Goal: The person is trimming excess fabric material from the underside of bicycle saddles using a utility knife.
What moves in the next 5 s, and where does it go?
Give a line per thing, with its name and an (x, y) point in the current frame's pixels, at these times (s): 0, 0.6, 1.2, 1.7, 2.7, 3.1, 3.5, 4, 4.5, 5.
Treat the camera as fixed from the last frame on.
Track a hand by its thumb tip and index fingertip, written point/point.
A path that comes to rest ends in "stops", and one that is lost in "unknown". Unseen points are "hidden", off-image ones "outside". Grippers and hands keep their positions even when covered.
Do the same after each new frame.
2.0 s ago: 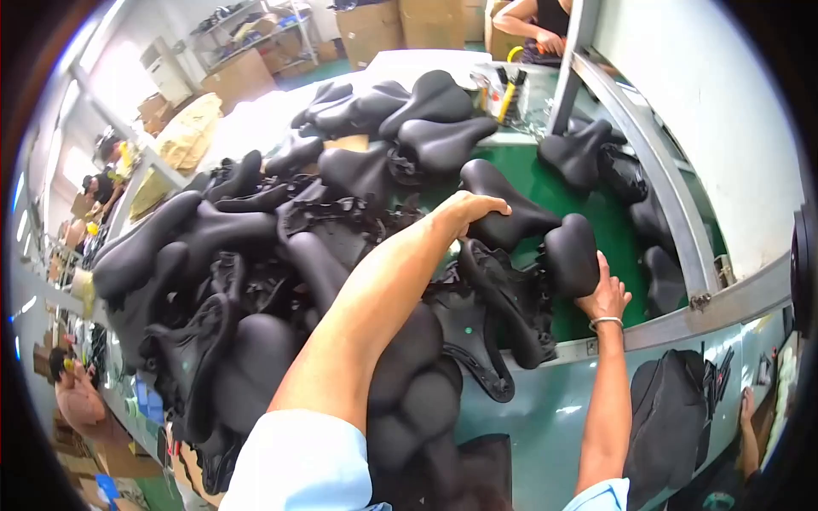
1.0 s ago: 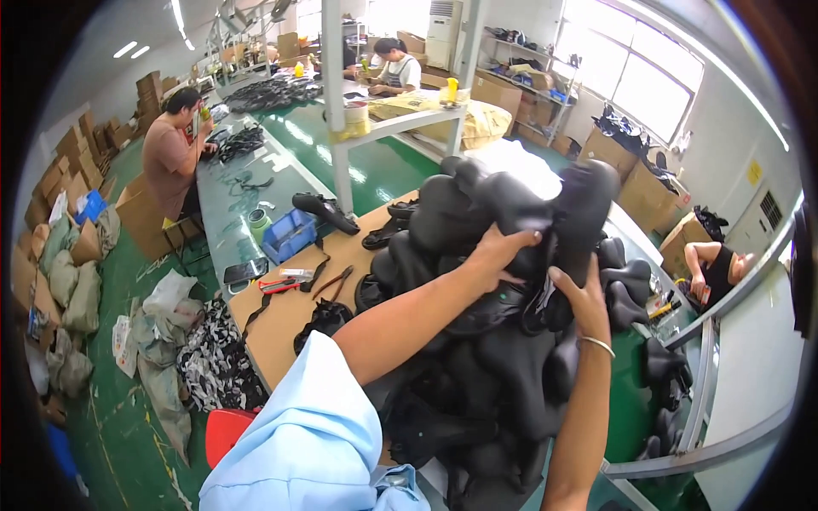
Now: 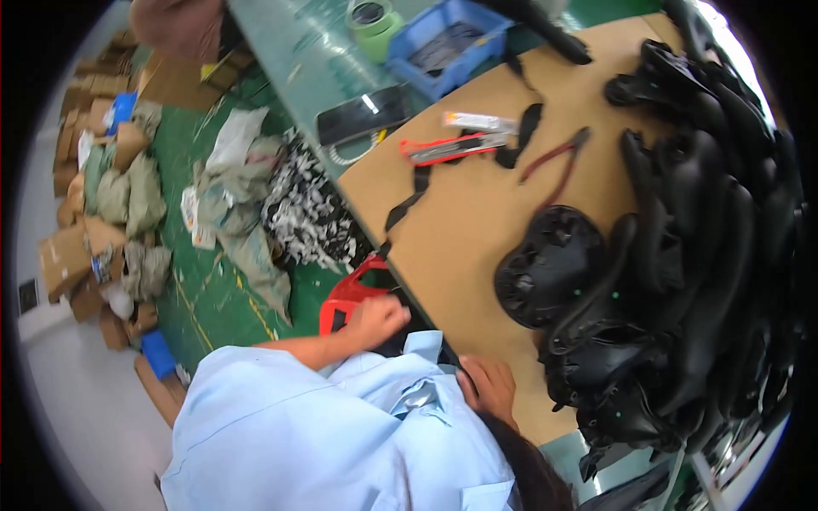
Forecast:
black bicycle saddle: hidden hidden hidden hidden hidden hidden (412, 209) (319, 156) (526, 150) (523, 152)
red plastic stool: (355, 300) (364, 283) (355, 277) (355, 277) (355, 277) (355, 277) (355, 277) (355, 277) hidden hidden
left hand: (403, 324)/(394, 324) (359, 295)/(348, 291) (424, 244)/(426, 248) (448, 218)/(450, 221) (464, 209)/(455, 207) (475, 228)/(466, 219) (419, 229)/(406, 223) (316, 244)/(283, 227) (497, 232)/(516, 210) (443, 267)/(459, 247)
right hand: (460, 377)/(464, 359) (441, 329)/(452, 296) (396, 257)/(396, 214) (414, 220)/(400, 187) (433, 190)/(425, 164) (432, 209)/(427, 184) (403, 262)/(408, 238) (360, 297)/(364, 295) (443, 283)/(447, 282) (447, 293)/(451, 288)

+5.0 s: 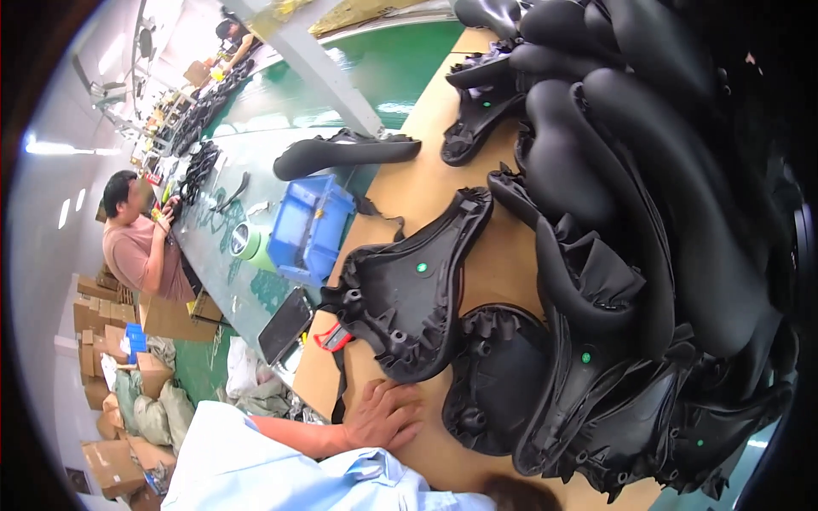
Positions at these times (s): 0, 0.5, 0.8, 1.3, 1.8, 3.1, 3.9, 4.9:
red utility knife: (335, 337) (335, 337) (364, 320) (444, 486) outside (454, 430) hidden (499, 474)
black bicycle saddle: (409, 284) (409, 284) (409, 284) (409, 284) (409, 284) (342, 406) (384, 404) (422, 393)
black bicycle saddle: (492, 379) (492, 379) (492, 379) (492, 379) (492, 379) (492, 379) (540, 382) (607, 496)
left hand: (419, 428)/(422, 405) (401, 396)/(385, 380) (367, 339)/(355, 313) (423, 492)/(407, 455) (368, 349)/(379, 336) (286, 374)/(297, 361) (331, 376)/(348, 379) (464, 429)/(443, 423)
right hand: (475, 436)/(479, 429) (489, 461)/(494, 443) (493, 483)/(498, 463) (458, 492)/(468, 462) (496, 476)/(470, 477) (480, 439)/(477, 428) outside/(632, 475) (489, 481)/(515, 455)

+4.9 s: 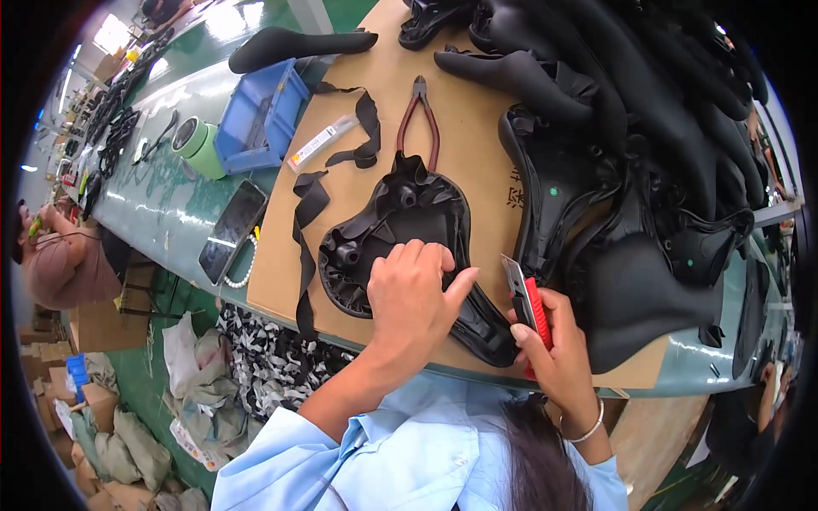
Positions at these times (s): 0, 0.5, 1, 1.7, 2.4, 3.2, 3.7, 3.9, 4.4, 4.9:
red utility knife: (529, 307) (506, 293) (505, 318) (568, 354) (530, 345) (481, 374) (426, 412) (491, 366) (470, 201) (543, 324)
black bicycle saddle: (409, 249) (407, 250) (410, 254) (422, 253) (410, 247) (404, 283) (394, 315) (399, 296) (418, 306) (416, 294)
thin black fabric strip: hidden hidden hidden hidden hidden (474, 302) (434, 305) hidden hidden hidden
left hand: (470, 274)/(444, 271) (451, 280)/(438, 284) (459, 292)/(447, 293) (433, 347)/(433, 324) (447, 294)/(442, 290) (463, 302)/(459, 292) (461, 274)/(463, 269) (421, 200)/(416, 184) (359, 303)/(359, 300) (482, 306)/(462, 304)
right hand: (521, 321)/(532, 288) (517, 315)/(513, 261) (523, 343)/(510, 294) (558, 369)/(589, 332) (553, 362)/(509, 327) (484, 376)/(497, 330) (434, 421)/(439, 372) (458, 387)/(471, 350) (466, 232)/(476, 196) (553, 347)/(559, 299)

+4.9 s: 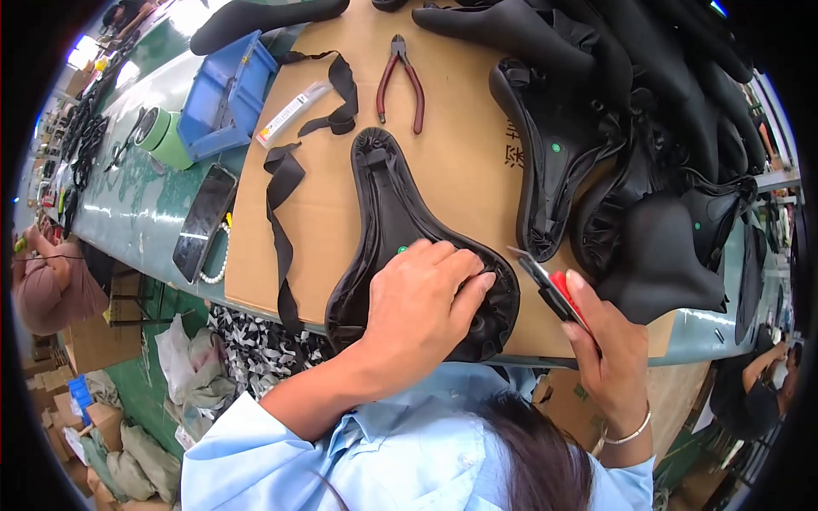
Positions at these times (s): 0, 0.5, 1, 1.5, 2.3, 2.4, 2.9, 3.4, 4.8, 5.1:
red utility knife: (557, 296) (532, 325) (530, 292) (537, 284) (524, 306) (523, 280) (509, 323) (504, 235) (657, 243) (627, 258)
black bicycle saddle: (412, 271) (411, 270) (411, 276) (433, 253) (430, 230) (424, 236) (409, 202) (406, 313) outside outside
long black fabric strip: hidden (477, 273) (486, 259) (508, 221) (427, 168) (474, 195) (455, 163) (406, 176) (294, 194) (294, 194)
left hand: (487, 280)/(464, 279) (456, 267)/(443, 295) (462, 264)/(444, 269) (492, 181)/(477, 207) (485, 114)/(490, 136) (476, 190)/(479, 180) (435, 102)/(417, 111) (410, 149)/(411, 193) outside outside
right hand: (569, 321)/(576, 267) (557, 366)/(538, 315) (558, 327)/(542, 276) (537, 329)/(553, 275) (528, 328)/(531, 272) (538, 317)/(535, 259) (511, 335)/(520, 287) (547, 268)/(517, 220) (634, 244)/(660, 218) (602, 260)/(620, 248)

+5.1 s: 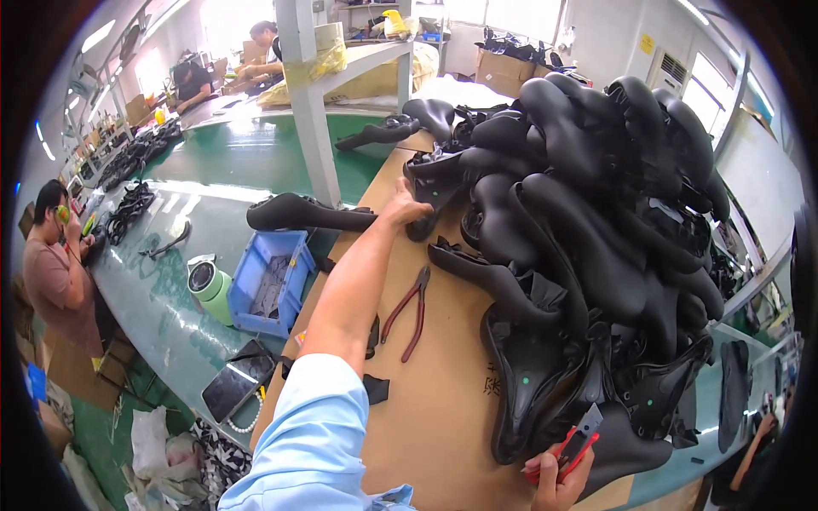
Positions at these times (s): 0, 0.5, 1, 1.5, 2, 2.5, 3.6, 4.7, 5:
red utility knife: (570, 447) (538, 443) (504, 441) (522, 454) (521, 453) (506, 430) (503, 479) (507, 492) (495, 484)
black bicycle saddle: (435, 189) (425, 171) (410, 331) (446, 432) (446, 412) (438, 410) (432, 425) (432, 410) (427, 409)
short black fabric strip: hidden hidden hidden hidden hidden hidden (469, 441) (442, 510) (442, 510)
left hand: (422, 204)/(396, 175) (431, 188)/(422, 190) (404, 386)/(389, 360) (482, 467)/(456, 466) (482, 410)/(464, 400) (470, 412)/(463, 412) (459, 431)/(452, 428) (442, 451)/(440, 438) (445, 444)/(444, 438)
right hand: (548, 452)/(566, 440) (516, 454)/(533, 435) (490, 462)/(501, 437) (507, 477)/(521, 454) (519, 473)/(536, 443) (512, 451)/(517, 420) (512, 498)/(508, 468) (510, 500)/(526, 474) (510, 502)/(485, 474)

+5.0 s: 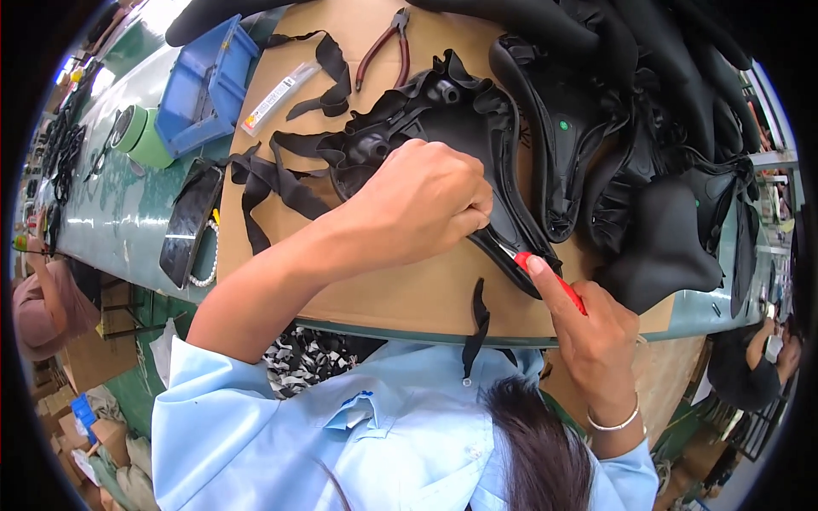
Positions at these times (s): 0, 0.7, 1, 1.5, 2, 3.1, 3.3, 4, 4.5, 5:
red utility knife: (547, 278) (524, 318) (498, 337) (515, 276) (472, 159) (564, 293) (583, 322) (556, 321) (543, 277) (536, 307)
black bicycle saddle: (441, 160) (419, 203) (418, 204) (411, 217) (434, 284) (427, 304) (429, 303) (466, 303) (434, 311) (462, 288)
left hand: (473, 216)/(470, 208) (493, 240)/(484, 231) (499, 239)/(486, 228) (442, 130)/(433, 105) (364, 302)/(342, 324) (462, 291)/(432, 311) (429, 276)/(390, 302) (465, 244)/(422, 262) (498, 284)/(467, 268) (527, 211)/(493, 228)
right hand: (565, 308)/(536, 260) (532, 329)/(533, 276) (500, 347)/(510, 286) (502, 291)/(496, 271) (476, 198)/(473, 173) (605, 317)/(538, 279) (607, 349)/(563, 303) (571, 342)/(565, 300) (564, 303)/(550, 253) (539, 336)/(542, 282)

